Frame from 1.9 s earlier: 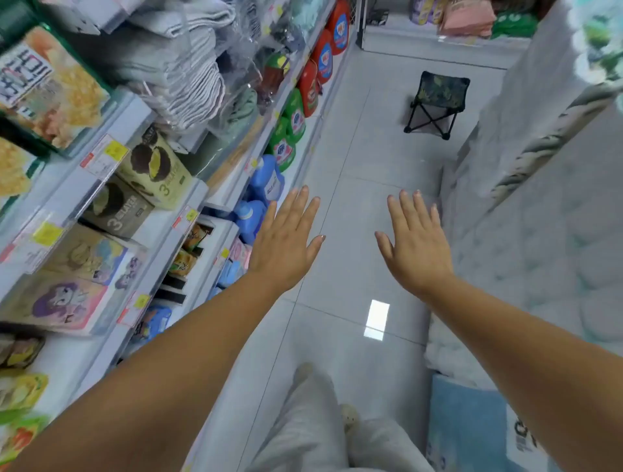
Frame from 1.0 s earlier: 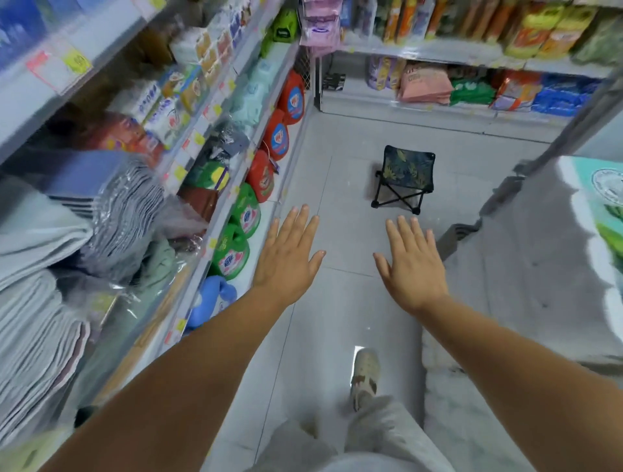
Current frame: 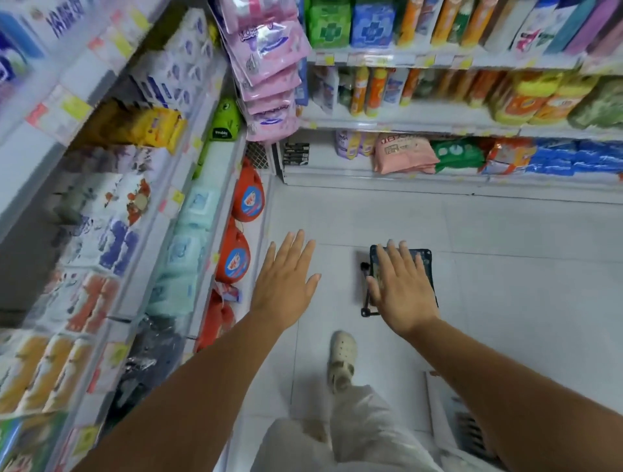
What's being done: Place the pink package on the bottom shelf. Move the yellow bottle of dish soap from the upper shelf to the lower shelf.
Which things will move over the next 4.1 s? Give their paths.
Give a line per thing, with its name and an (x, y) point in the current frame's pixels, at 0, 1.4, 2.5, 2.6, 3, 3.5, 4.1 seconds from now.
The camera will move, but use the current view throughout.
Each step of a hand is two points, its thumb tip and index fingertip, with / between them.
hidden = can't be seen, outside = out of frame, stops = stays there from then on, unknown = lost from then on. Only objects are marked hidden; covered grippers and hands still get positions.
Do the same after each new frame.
yellow dish soap bottle: (479, 21) (479, 21) (479, 21) (479, 21) (479, 21) (479, 21) (486, 6)
left hand: (317, 271)/(309, 236) (382, 66)/(383, 57) (402, 130)/(400, 118) (401, 131)/(400, 119) (407, 124)/(404, 111) (430, 74)/(430, 61) (424, 64)/(421, 45)
right hand: (372, 272)/(381, 245) (415, 67)/(425, 75) (422, 132)/(425, 124) (421, 134)/(425, 122) (426, 129)/(430, 120) (466, 58)/(473, 44) (463, 34)/(486, 18)

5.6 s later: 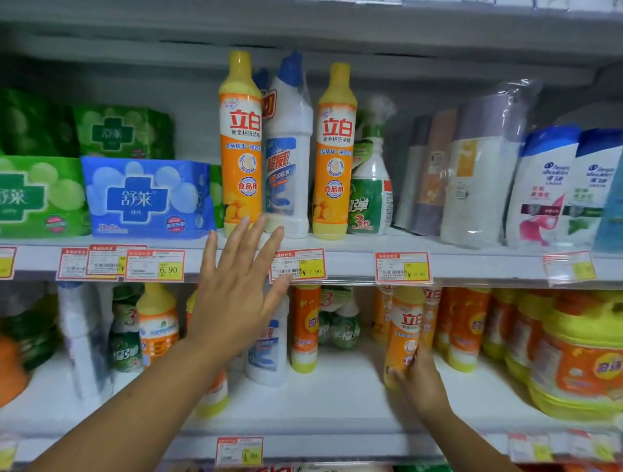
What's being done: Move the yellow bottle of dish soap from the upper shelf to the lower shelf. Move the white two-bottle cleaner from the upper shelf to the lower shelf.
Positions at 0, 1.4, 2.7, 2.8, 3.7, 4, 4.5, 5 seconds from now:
yellow dish soap bottle: (405, 333) (385, 349) stops
yellow dish soap bottle: (334, 152) (436, 175) (444, 341) stops
yellow dish soap bottle: (241, 144) (241, 144) (241, 144) (241, 144) (355, 216) (422, 351) (414, 350) (390, 373)
left hand: (289, 271)/(276, 224) (287, 271)/(276, 225) (247, 269)/(243, 220) (227, 269)/(222, 221) (211, 267)/(203, 221) (232, 262)/(218, 220) stops
right hand: (393, 376)/(403, 341) (391, 253)/(417, 196) (349, 244)/(350, 220) (297, 211)/(304, 183) (325, 293)/(355, 235) (398, 390)/(419, 350) (394, 378)/(418, 353) (349, 245)/(363, 223)

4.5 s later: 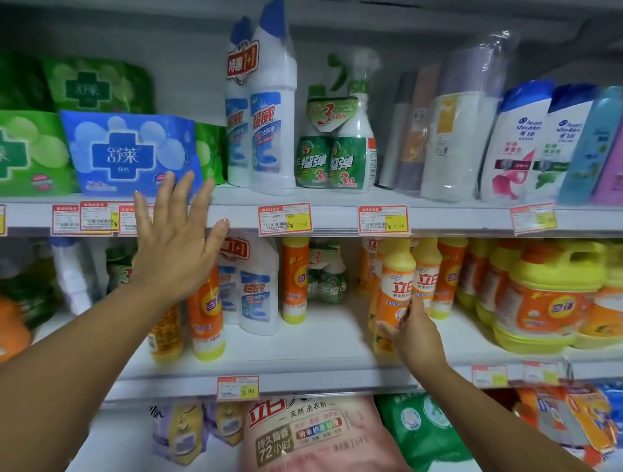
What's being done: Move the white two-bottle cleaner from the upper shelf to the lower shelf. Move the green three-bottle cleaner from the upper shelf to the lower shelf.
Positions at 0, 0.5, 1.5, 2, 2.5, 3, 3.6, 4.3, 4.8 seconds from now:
white two-bottle cleaner pack: (261, 102) (261, 102) (282, 88) (341, 279) (294, 301) (262, 302) (283, 298) (262, 264) (262, 264)
right hand: (375, 323)/(397, 301) (332, 195)/(345, 174) (292, 117)/(306, 109) (363, 354)/(363, 310) (322, 351)/(324, 316) (284, 342)/(285, 309) (295, 334)/(299, 308) (345, 150)/(378, 118) (330, 158)/(361, 138)

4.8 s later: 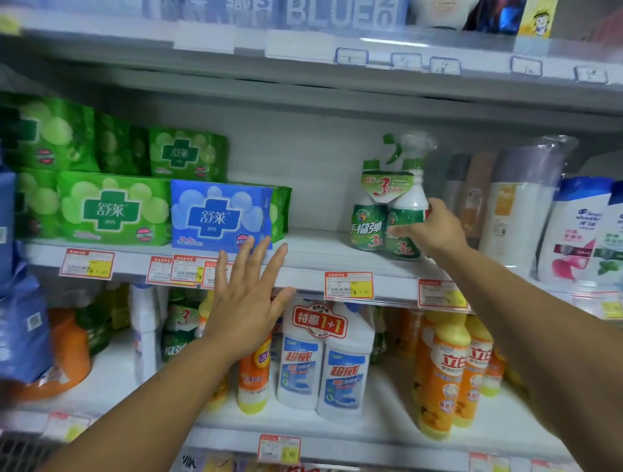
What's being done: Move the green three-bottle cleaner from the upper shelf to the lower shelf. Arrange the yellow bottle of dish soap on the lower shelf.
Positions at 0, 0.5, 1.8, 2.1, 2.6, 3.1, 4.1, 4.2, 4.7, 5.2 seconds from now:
yellow dish soap bottle: (473, 368) (473, 368) (473, 368) (473, 368) (473, 368) (473, 368) (474, 357) (472, 356) (448, 356) (442, 358)
yellow dish soap bottle: (445, 375) (445, 375) (445, 375) (445, 375) (445, 375) (445, 375) (445, 357) (443, 355) (418, 353) (406, 356)
green spray cleaner multipack: (391, 200) (430, 258) (341, 363) stops
left hand: (291, 285)/(280, 242) (283, 293)/(276, 253) (329, 400)/(302, 341) (333, 402)/(307, 343) (348, 403)/(342, 370) (423, 461)/(418, 433) (454, 406)/(429, 370) (453, 406)/(429, 370) (431, 405)/(407, 364) (384, 418)/(379, 406)
right hand: (388, 227)/(416, 210) (445, 333)/(446, 274) (350, 405)/(362, 353) (352, 410)/(362, 360) (411, 396)/(416, 381) (477, 413)/(493, 390) (458, 400)/(477, 353) (450, 404)/(464, 358) (432, 405)/(437, 371) (426, 398)/(439, 368)

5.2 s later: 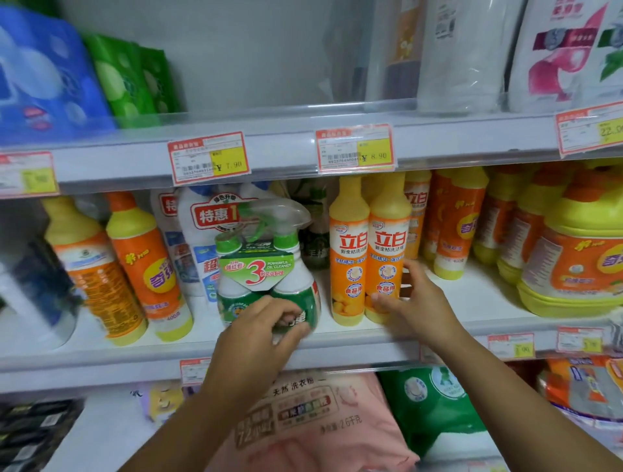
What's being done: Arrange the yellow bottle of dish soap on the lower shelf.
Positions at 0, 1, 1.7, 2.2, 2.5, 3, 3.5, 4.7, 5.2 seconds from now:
yellow dish soap bottle: (416, 214) (416, 214) (413, 229) (419, 228) (421, 227) (420, 224) (415, 222) stops
yellow dish soap bottle: (386, 247) (371, 245) (370, 245) (370, 245) (370, 245) (370, 245) (385, 244) (441, 235) (439, 240)
yellow dish soap bottle: (349, 250) (349, 250) (349, 250) (349, 250) (349, 250) (349, 250) (349, 250) (349, 250) (351, 236)
left hand: (307, 325)/(303, 313) (263, 356)/(259, 335) (268, 349)/(262, 331) (269, 350)/(262, 330) (269, 351)/(263, 328) (270, 350)/(263, 328) (268, 343)/(262, 330) (284, 344)/(282, 321) (269, 346)/(267, 321)
right hand: (369, 295)/(387, 259) (375, 265)/(384, 238) (397, 263)/(421, 242) (410, 259)/(421, 248) (404, 261)/(425, 245) (405, 265)/(420, 243) (371, 287)/(389, 261) (409, 261)/(427, 242) (333, 278)/(357, 251)

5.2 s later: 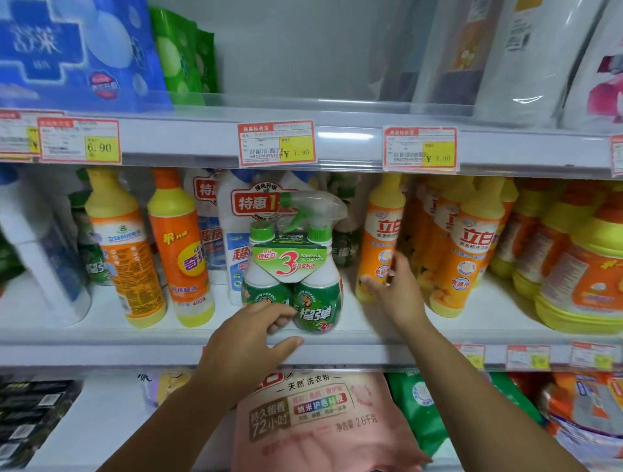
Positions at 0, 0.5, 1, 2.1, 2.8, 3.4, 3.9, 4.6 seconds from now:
yellow dish soap bottle: (381, 236) (398, 226) stops
orange-capped dish soap bottle: (180, 248) (180, 248) (180, 248) (208, 249) (576, 264) (511, 248) (503, 245) (504, 245)
left hand: (300, 338)/(298, 313) (300, 341)/(300, 314) (299, 342)/(300, 313) (161, 356)/(162, 323) (376, 344)/(377, 317) (383, 330)/(381, 307) (379, 333)/(378, 309) (365, 345)/(366, 319)
right hand: (359, 276)/(382, 252) (378, 257)/(402, 239) (378, 261)/(403, 252) (169, 296)/(197, 255) (520, 291)/(553, 271) (483, 279)/(511, 259) (482, 289)/(509, 260) (476, 289)/(512, 263)

